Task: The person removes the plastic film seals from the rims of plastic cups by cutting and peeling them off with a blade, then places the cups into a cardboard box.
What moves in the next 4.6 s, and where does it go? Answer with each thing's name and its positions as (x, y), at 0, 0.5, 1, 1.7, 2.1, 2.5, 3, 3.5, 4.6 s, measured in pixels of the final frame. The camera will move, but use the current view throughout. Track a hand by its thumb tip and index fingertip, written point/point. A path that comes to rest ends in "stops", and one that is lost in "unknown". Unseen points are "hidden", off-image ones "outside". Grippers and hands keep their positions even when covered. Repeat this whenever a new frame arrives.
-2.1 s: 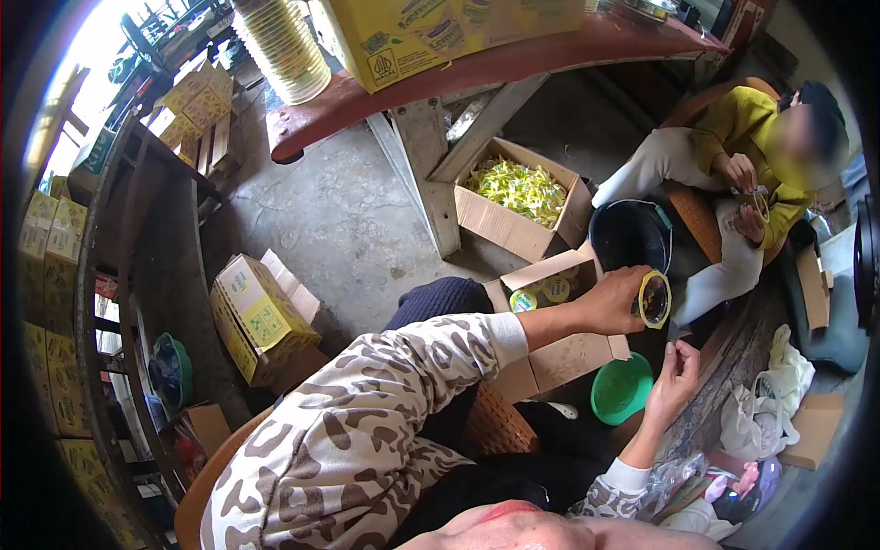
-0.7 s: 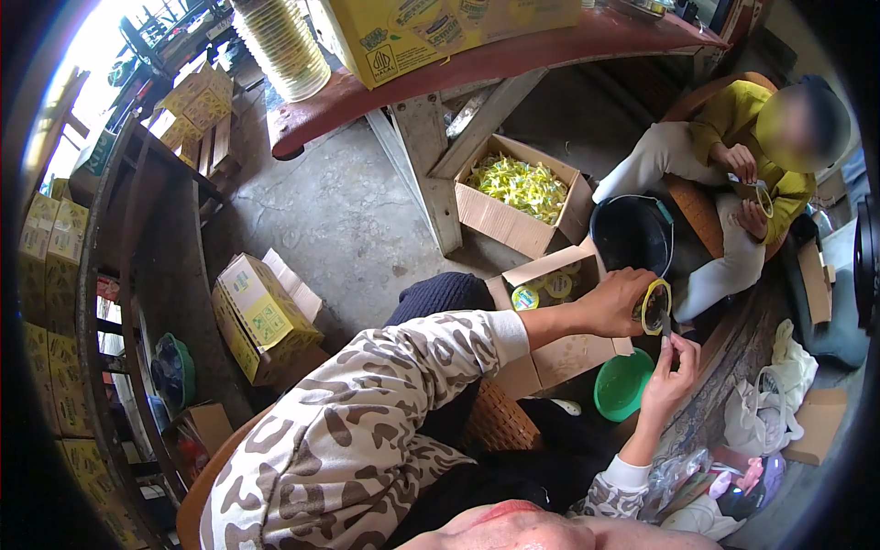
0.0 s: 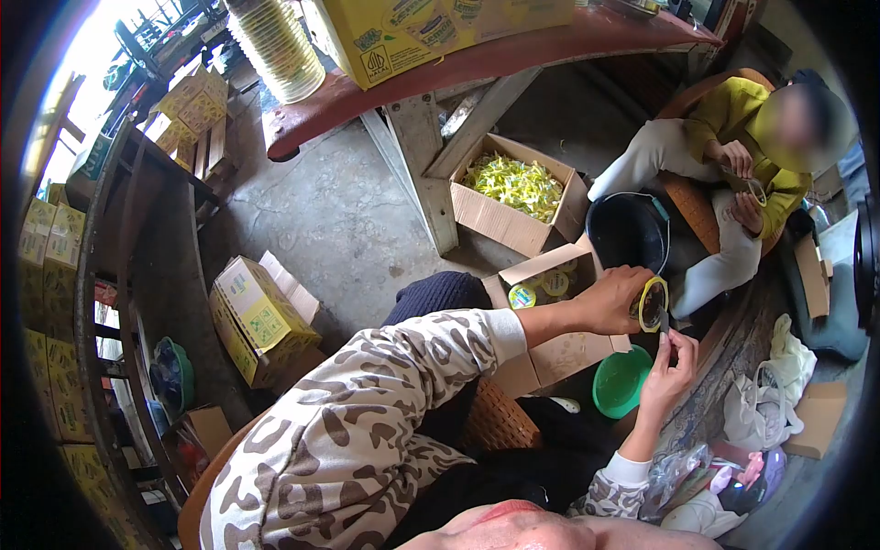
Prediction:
clear plastic cup with yellow rim: (650, 304) (648, 299) (647, 297) (642, 289) (638, 293) (633, 296) (643, 315) (637, 319) (627, 221)
left hand: (639, 324)/(655, 283) (641, 326)/(656, 287) (645, 326)/(653, 290) (645, 321)/(650, 276) (643, 324)/(643, 287) (638, 323)/(636, 296) (634, 336)/(660, 303) (636, 295)/(637, 298) (638, 221)/(631, 212)

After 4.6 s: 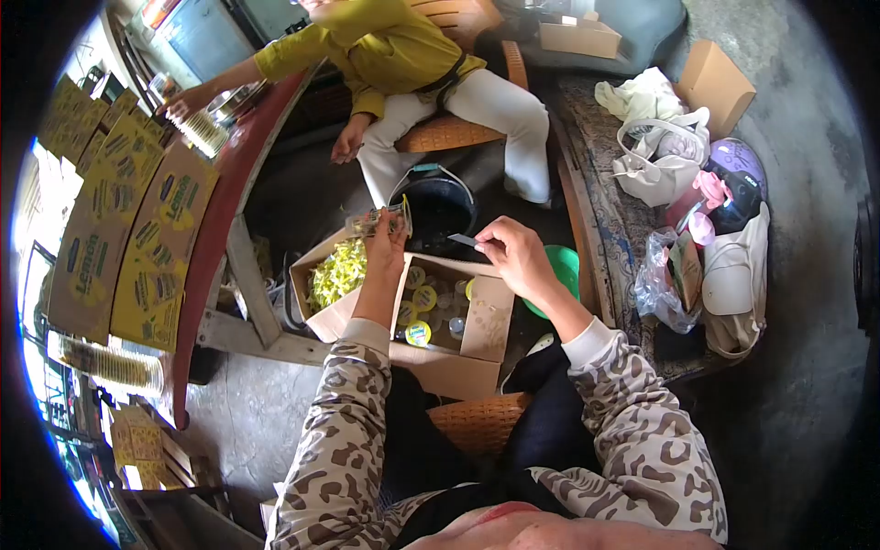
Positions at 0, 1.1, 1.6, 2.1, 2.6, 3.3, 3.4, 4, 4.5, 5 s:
clear plastic cup with yellow rim: (384, 221) (395, 249) (383, 273) (377, 276) (387, 277) (389, 276) (389, 274) (378, 316) (388, 312) (401, 311)
flat metal blade: (465, 239) (461, 237) (436, 262) (436, 264) (434, 266) (445, 270) (441, 270) (451, 323) (449, 335) (456, 330)
left hand: (386, 213)/(382, 212) (416, 250)/(396, 228) (403, 266)/(386, 255) (395, 268)/(380, 259) (405, 271)/(391, 262) (409, 271)/(391, 261) (411, 269)/(395, 260) (401, 314)/(386, 306) (409, 315)/(381, 296) (422, 318)/(403, 299)
right hand: (481, 248)/(483, 241) (477, 245)/(480, 240) (454, 277)/(454, 269) (450, 286)/(448, 276) (450, 286)/(449, 275) (452, 285)/(456, 282) (453, 285)/(456, 282) (467, 332)/(466, 330) (459, 344)/(458, 346) (464, 336)/(462, 338)

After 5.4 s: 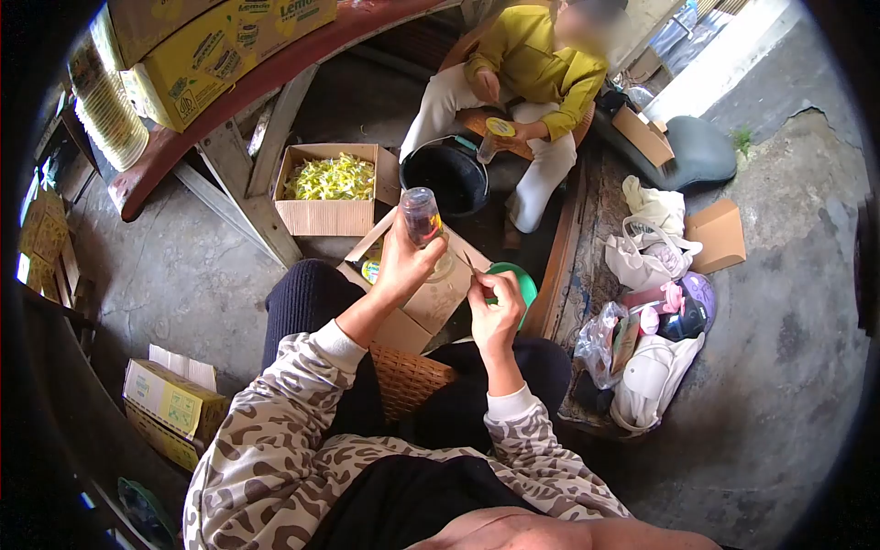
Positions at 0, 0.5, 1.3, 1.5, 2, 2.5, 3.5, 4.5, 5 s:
clear plastic cup with yellow rim: (424, 223) (429, 227) (447, 240) (450, 234) (435, 229) (431, 226) (418, 222) (424, 231) (423, 228)
left hand: (440, 239)/(423, 207) (446, 248)/(435, 224) (467, 266)/(450, 230) (469, 263)/(453, 224) (451, 249)/(439, 210) (448, 244)/(438, 215) (432, 221)/(422, 205) (451, 242)/(438, 222) (451, 235)/(432, 223)

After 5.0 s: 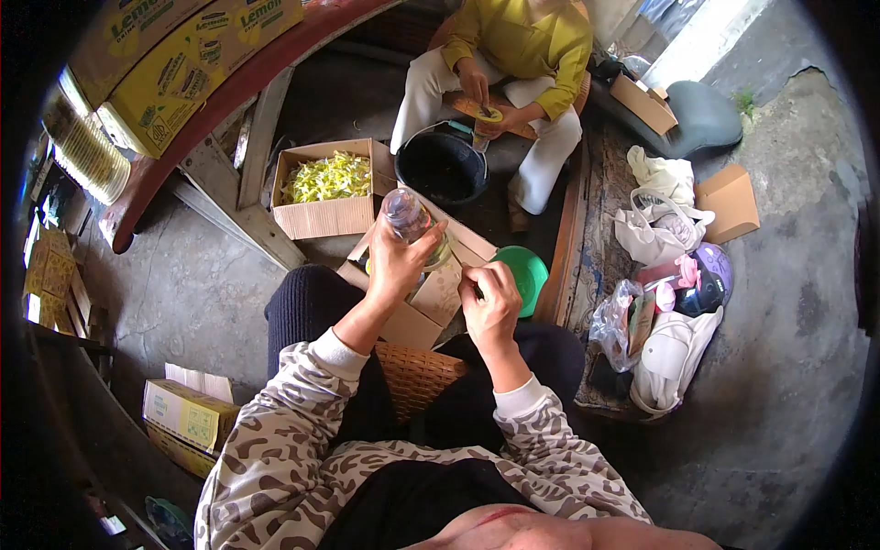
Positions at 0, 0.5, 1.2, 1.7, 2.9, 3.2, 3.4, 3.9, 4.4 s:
clear plastic cup with yellow rim: (413, 223) (415, 224) (417, 224) (414, 222) (414, 227) (428, 243) (432, 250) (443, 260) (465, 263)
flat metal blade: (459, 261) (460, 261) (466, 260) (459, 263) (468, 257) (473, 258) (471, 260) (480, 263) (494, 261)
left hand: (442, 227)/(421, 217) (444, 227)/(425, 221) (443, 227)/(416, 207) (438, 219)/(419, 213) (426, 212)/(416, 209) (435, 216)/(427, 221) (422, 218)/(428, 231) (429, 224)/(421, 207) (460, 271)/(467, 232)
right hand: (466, 275)/(470, 274) (468, 276)/(472, 274) (472, 272)/(476, 270) (465, 278)/(468, 275) (467, 267)/(472, 263) (469, 269)/(477, 263) (473, 270)/(482, 263) (477, 272)/(484, 267) (492, 267)/(497, 263)

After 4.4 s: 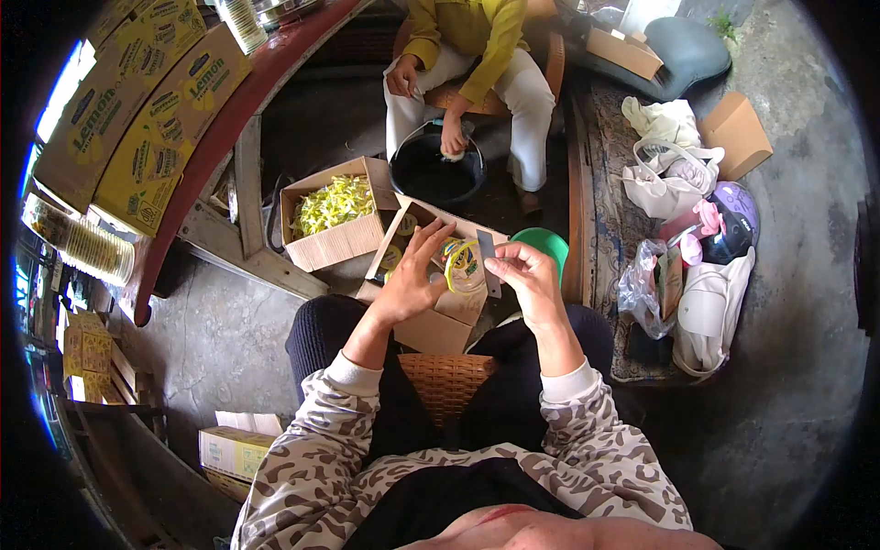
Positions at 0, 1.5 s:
clear plastic cup with yellow rim: (459, 264) (442, 246)

